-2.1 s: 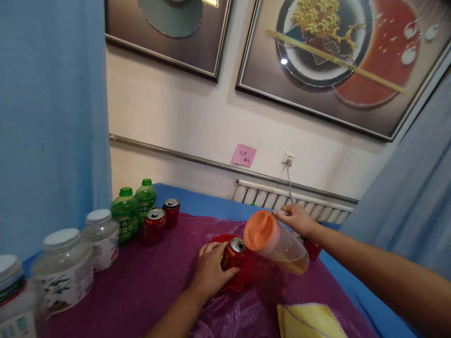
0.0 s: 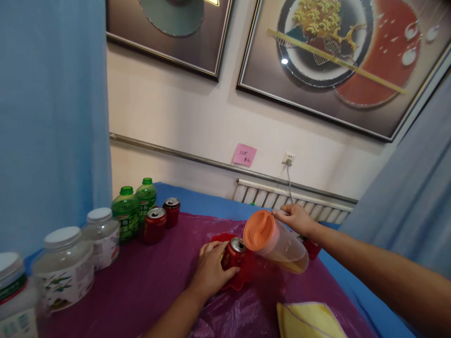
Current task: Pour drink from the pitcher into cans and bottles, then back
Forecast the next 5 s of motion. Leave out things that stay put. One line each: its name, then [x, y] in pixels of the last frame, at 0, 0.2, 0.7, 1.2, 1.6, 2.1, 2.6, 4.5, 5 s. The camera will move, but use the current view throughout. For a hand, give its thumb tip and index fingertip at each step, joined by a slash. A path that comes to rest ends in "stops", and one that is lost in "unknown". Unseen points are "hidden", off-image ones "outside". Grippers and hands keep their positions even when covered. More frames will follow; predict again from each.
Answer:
red drink can: [233, 253] [233, 254] [233, 254] [231, 252] [227, 246] [231, 248] [233, 248] hidden [330, 256]
left hand: [235, 271]/[233, 244] [235, 270]/[233, 244] [236, 269]/[232, 243] [232, 264]/[230, 240] [232, 255]/[225, 235] [233, 258]/[228, 238] [236, 259]/[228, 236] [230, 249]/[228, 235] [231, 248]/[228, 233]

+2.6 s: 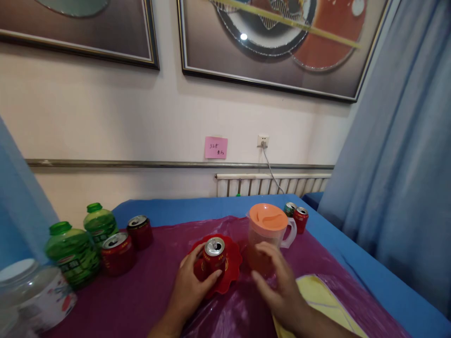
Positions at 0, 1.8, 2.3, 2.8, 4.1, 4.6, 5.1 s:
red drink can: [214, 256] hidden [311, 235] stops
red drink can: [118, 253] [118, 253] [118, 253] [118, 253] [118, 252] [122, 255] [222, 283]
left hand: [216, 269]/[205, 246] [209, 260]/[206, 243] [208, 259]/[205, 243] [185, 255]/[179, 241] [134, 247]/[110, 240] [139, 246]/[114, 240] [231, 297]/[215, 260]

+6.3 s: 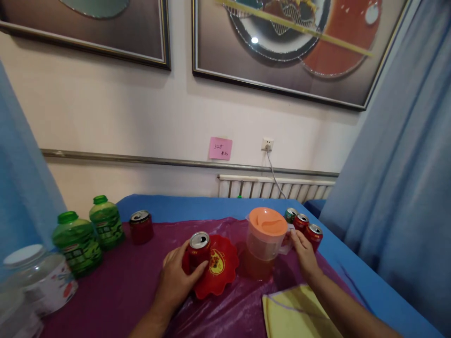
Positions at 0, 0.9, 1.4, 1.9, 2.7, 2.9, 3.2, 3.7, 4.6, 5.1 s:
clear pitcher with orange lid: [265, 243] [261, 242] [252, 241] [250, 241] stops
red drink can: [199, 253] [206, 258] [207, 261] [207, 261] [208, 263] stops
left hand: [203, 260]/[192, 242] [209, 272]/[203, 248] [209, 275]/[205, 252] [209, 276]/[205, 253] [211, 279]/[207, 255] [212, 280]/[207, 255] stops
right hand: [291, 230]/[286, 235] [269, 208]/[283, 220] [253, 208]/[273, 215] [247, 212]/[267, 216] [245, 214]/[265, 218] stops

